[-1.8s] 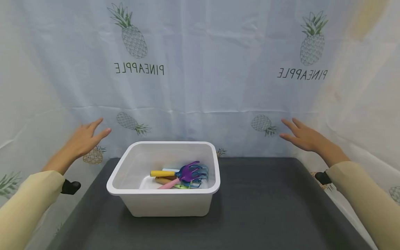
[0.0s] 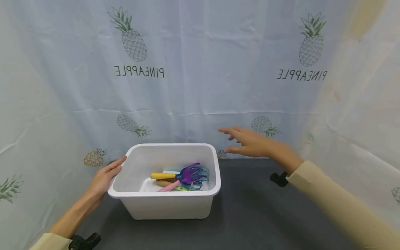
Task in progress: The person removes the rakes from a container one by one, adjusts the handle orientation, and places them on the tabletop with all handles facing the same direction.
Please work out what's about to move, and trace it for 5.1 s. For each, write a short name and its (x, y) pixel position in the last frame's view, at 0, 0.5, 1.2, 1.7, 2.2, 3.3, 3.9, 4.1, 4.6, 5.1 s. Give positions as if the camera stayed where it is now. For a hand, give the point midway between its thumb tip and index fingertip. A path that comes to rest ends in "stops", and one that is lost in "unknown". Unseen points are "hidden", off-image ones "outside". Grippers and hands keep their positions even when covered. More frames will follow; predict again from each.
right hand: (221, 142) (206, 144) (190, 148) (180, 153) (170, 163) (176, 171) (174, 182) (174, 184) (172, 186) (167, 183)

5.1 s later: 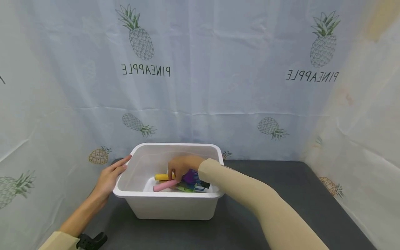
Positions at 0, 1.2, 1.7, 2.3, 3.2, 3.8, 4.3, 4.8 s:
purple rake with pink handle: (181, 180) (184, 156) (196, 146) (223, 140) (256, 159) (254, 175) (253, 179) (253, 180)
right hand: (172, 183) (173, 158) (183, 143) (210, 138) (247, 156) (244, 174) (244, 179) (244, 180)

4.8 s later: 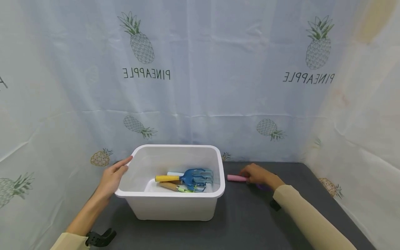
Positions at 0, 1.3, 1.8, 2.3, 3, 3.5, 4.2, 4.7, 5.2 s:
right hand: (244, 181) (245, 181) (236, 170) (220, 149) (176, 150) (169, 159) (165, 173) (166, 177) (169, 181)

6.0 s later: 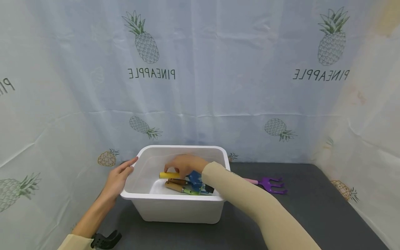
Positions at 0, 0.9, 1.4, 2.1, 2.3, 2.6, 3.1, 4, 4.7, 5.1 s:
blue rake with yellow handle: (187, 178) (182, 171) (184, 166) (182, 162) (182, 160) (184, 158) (194, 151) (231, 151) (258, 164) (267, 173)
right hand: (171, 177) (167, 170) (169, 165) (167, 159) (167, 157) (167, 156) (177, 150) (212, 150) (241, 161) (252, 170)

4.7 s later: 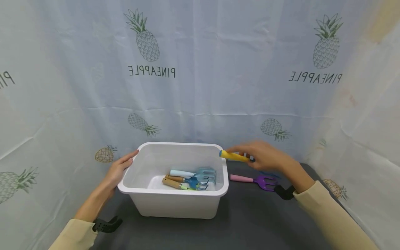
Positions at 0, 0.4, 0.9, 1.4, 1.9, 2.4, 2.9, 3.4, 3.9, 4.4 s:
blue rake with yellow handle: (254, 162) (262, 170) (264, 184) (265, 194) (265, 199) (263, 198) (262, 199) (261, 199) (262, 199) (275, 198)
right hand: (237, 158) (248, 167) (253, 181) (253, 192) (254, 198) (252, 198) (251, 198) (250, 198) (251, 199) (251, 188)

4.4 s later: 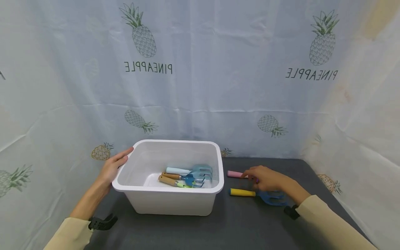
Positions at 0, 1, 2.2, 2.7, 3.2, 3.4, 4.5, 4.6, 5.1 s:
right hand: (249, 184) (232, 157) (172, 155) (175, 166) (174, 167) (175, 170) (171, 171) stops

